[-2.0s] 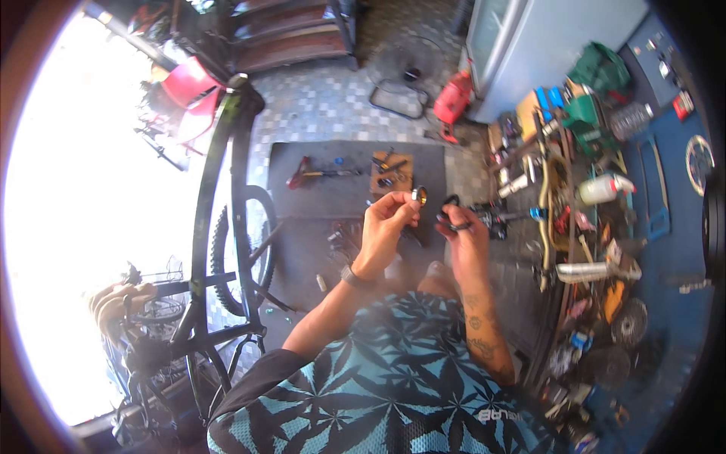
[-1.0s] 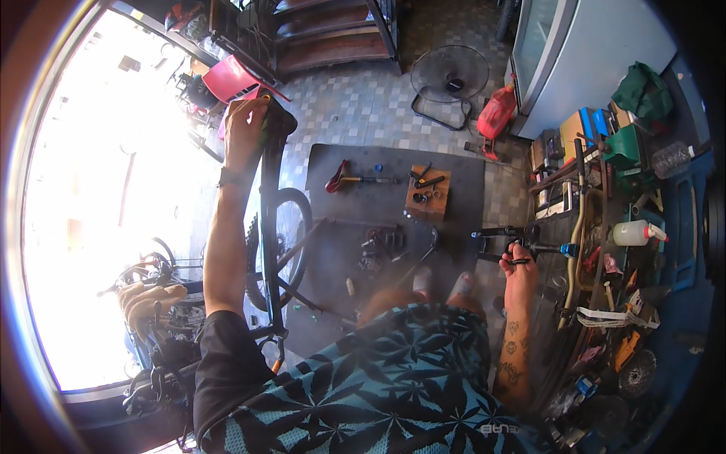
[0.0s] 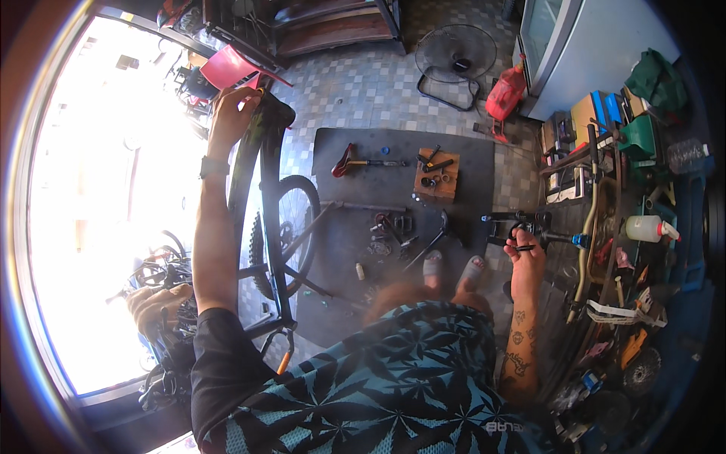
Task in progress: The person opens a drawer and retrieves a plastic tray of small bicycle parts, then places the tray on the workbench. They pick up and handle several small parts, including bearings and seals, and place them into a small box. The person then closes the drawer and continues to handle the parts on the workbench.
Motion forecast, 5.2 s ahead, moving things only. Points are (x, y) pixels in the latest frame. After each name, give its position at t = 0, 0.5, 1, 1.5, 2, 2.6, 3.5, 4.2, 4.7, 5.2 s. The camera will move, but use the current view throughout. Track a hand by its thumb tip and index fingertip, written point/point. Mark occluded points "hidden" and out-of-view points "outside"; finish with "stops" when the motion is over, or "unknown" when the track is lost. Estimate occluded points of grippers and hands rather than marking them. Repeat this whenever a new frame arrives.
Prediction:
gold and silver headset bearing ring: (258, 92) (258, 88) (257, 92) (256, 96) (256, 96) (269, 96) (266, 102) (258, 102) (258, 103) (284, 119)
bunch of black headset rings: (522, 238) (522, 240) (525, 254) (516, 246) (481, 134) (467, 97) (455, 97) (452, 90) (451, 88) (443, 75)
left hand: (255, 99)/(256, 93) (256, 98)/(260, 85) (248, 95)/(253, 83) (263, 111)/(249, 94) (256, 123)/(246, 120) (298, 92)/(266, 93) (295, 95)/(267, 94) (265, 105)/(264, 109) (264, 103)/(262, 112) (271, 133)/(288, 134)
right hand: (523, 234)/(516, 233) (523, 235)/(518, 233) (526, 246)/(521, 245) (516, 239)/(511, 239) (477, 128)/(477, 134) (460, 91)/(462, 96) (449, 94)/(451, 98) (449, 88)/(450, 92) (447, 87)/(449, 91) (440, 73)/(439, 78)

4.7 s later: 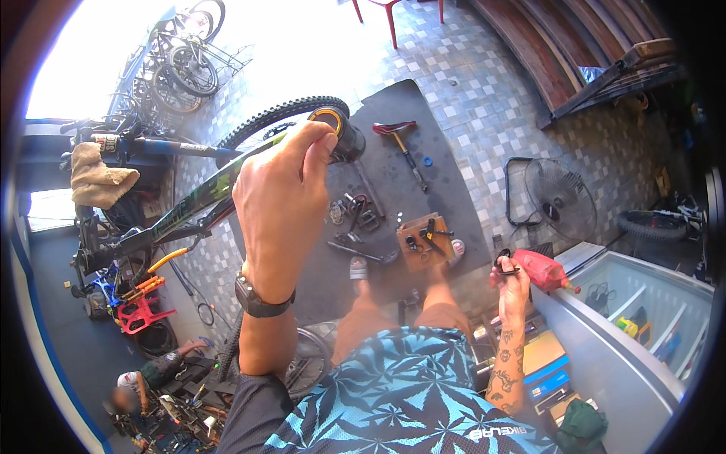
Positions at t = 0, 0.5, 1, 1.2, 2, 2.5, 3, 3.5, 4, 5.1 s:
gold and silver headset bearing ring: (324, 123) (319, 207) (341, 294) (339, 379) (280, 402) (230, 389) (275, 423) (320, 447) hidden hidden
bunch of black headset rings: (506, 263) (515, 261) (412, 367) (347, 388) (282, 396) (231, 387) (255, 397) hidden hidden hidden
left hand: (330, 135)/(320, 131) (289, 200)/(310, 213) (334, 302)/(336, 302) (324, 372)/(334, 373) (276, 398)/(283, 400) (235, 393)/(240, 391) (277, 423)/(282, 421) (324, 447)/(330, 447) (314, 391)/(315, 390) (246, 381)/(251, 386)
right hand: (506, 260)/(502, 260) (517, 259)/(511, 256) (410, 371)/(410, 360) (344, 389)/(364, 388) (281, 400)/(296, 393) (232, 390)/(238, 387) (257, 400)/(261, 398) (303, 447)/(306, 453) (275, 372)/(281, 376) (226, 354)/(229, 355)

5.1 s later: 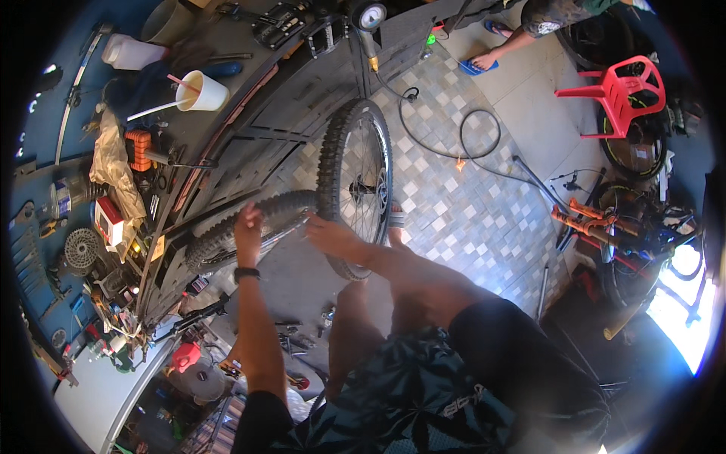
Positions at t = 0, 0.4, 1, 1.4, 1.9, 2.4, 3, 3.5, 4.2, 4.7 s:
bicycle wheel with knobby tire: (356, 188) (355, 181) (267, 226) (258, 208) (272, 193) (272, 193) (284, 202) (285, 202) (266, 223) (266, 223)
dark parts drawer: hidden hidden (319, 96) (319, 96) (329, 87) (325, 103) (324, 105) (318, 108) (347, 136) (342, 129)
left hand: (259, 218)/(251, 201) (347, 261)/(315, 241) (254, 253)/(236, 239) (262, 256)/(236, 250) (397, 228)/(393, 217) (340, 217)/(322, 209) (276, 197)/(269, 178) (270, 198)/(260, 182) (285, 195)/(274, 186) (336, 176)/(322, 169)
right hand: (323, 237)/(319, 234) (349, 222)/(332, 213) (290, 216)/(282, 196) (335, 100)/(334, 101) (322, 102)/(324, 100) (336, 120)/(333, 112) (331, 118)/(326, 113) (319, 109)/(317, 110) (384, 174)/(386, 166) (377, 204)/(382, 211)

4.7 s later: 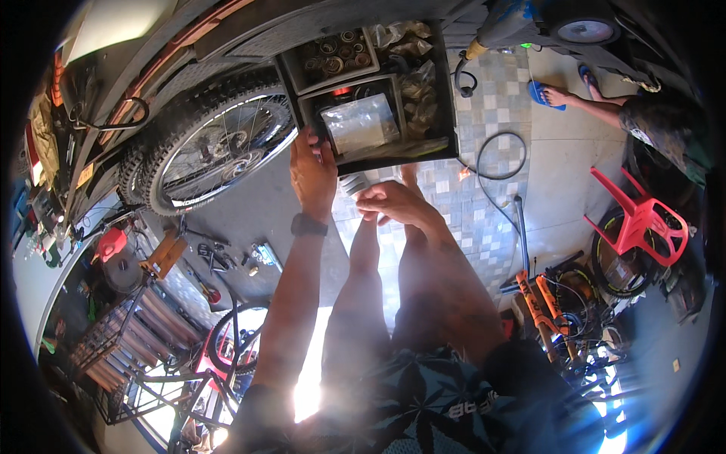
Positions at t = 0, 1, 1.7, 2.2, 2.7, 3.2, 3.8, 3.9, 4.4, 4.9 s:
plastic tray of black and red headset parts: (355, 118) (352, 120) (357, 123) (361, 135) (335, 194) (309, 229) (212, 325) (200, 342) (181, 379) (152, 370)
clear plastic bag: (360, 124) (360, 124) (354, 130) (356, 146) (332, 211) (404, 86) (347, 154) (347, 154) (347, 154) hidden
left hand: (326, 145)/(313, 127) (329, 149)/(325, 131) (317, 181)/(309, 168) (314, 171)/(298, 159) (286, 200)/(299, 185) (271, 253)/(285, 224) (204, 346)/(211, 312) (198, 361)/(202, 328) (192, 393)/(190, 365) (166, 379)/(165, 357)
right hand: (360, 202)/(361, 209) (388, 116)/(404, 106) (391, 116)/(405, 115) (406, 119)/(415, 116) (368, 161)/(380, 138) (429, 83)/(442, 67) (298, 243)/(299, 217) (273, 255)/(270, 232) (129, 371)/(125, 364) (138, 356)/(125, 350)

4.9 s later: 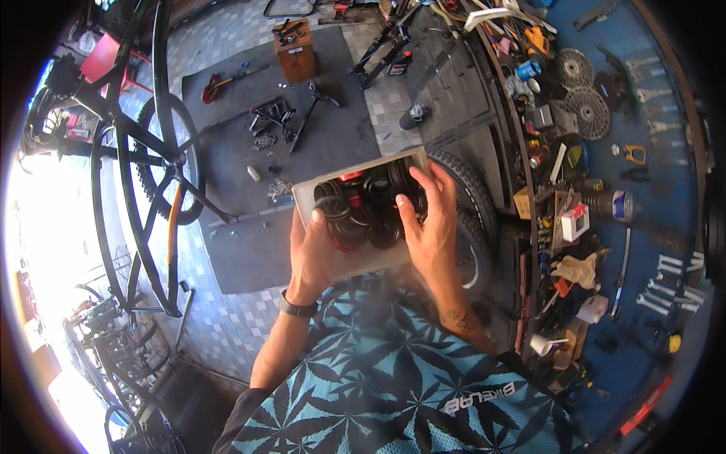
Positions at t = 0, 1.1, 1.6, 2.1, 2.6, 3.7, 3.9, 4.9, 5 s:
plastic tray of black and red headset parts: (365, 212) (315, 56) (333, 45) (334, 40) (326, 34) (232, 108) (215, 111) (369, 182) (370, 173)
left hand: (317, 212)/(327, 193) (267, 55)/(284, 59) (280, 37)/(302, 44) (305, 24)/(305, 41) (287, 31)/(299, 38) (179, 119)/(198, 121) (166, 120)/(183, 122) (348, 152)/(352, 161) (348, 146)/(351, 152)
right hand: (399, 199)/(416, 170) (346, 73)/(353, 71) (407, 29)/(410, 23) (343, 62)/(342, 9) (327, 52)/(311, 11) (452, 41)/(450, 37) (446, 121)/(446, 115) (397, 301)/(401, 299) (410, 270)/(412, 269)

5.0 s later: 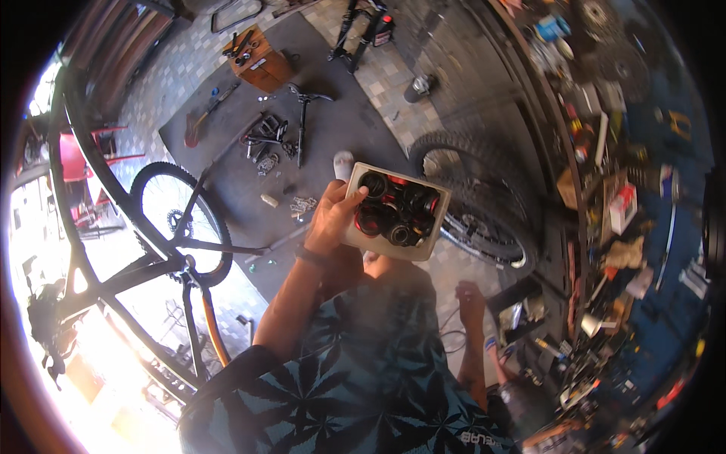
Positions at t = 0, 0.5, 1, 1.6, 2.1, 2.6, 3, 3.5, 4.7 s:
plastic tray of black and red headset parts: (395, 211) (365, 107) (339, 89) (390, 142) (446, 261) (458, 321) (465, 331) (488, 308) hidden
plastic tray of metal bearings: hidden hidden hidden hidden (541, 308) (541, 308) (539, 314) (532, 365) (532, 393)
thin black ring: hidden (287, 46) (309, 43) (406, 41) (490, 344) hidden hidden hidden hidden
left hand: (360, 189)/(365, 189) (366, 116)/(362, 94) (342, 96)/(343, 79) (362, 133)/(360, 121) (442, 242)/(439, 239) (455, 320)/(452, 314) (461, 335)/(457, 324) (478, 318)/(475, 306) (497, 365)/(495, 327)
right hand: (459, 286)/(460, 283) (329, 64)/(333, 63) (306, 76)/(307, 71) (407, 105)/(419, 97) (476, 333)/(481, 333) (522, 296)/(511, 290) (521, 306)/(517, 305) (502, 375)/(496, 368) (480, 391)/(479, 381)

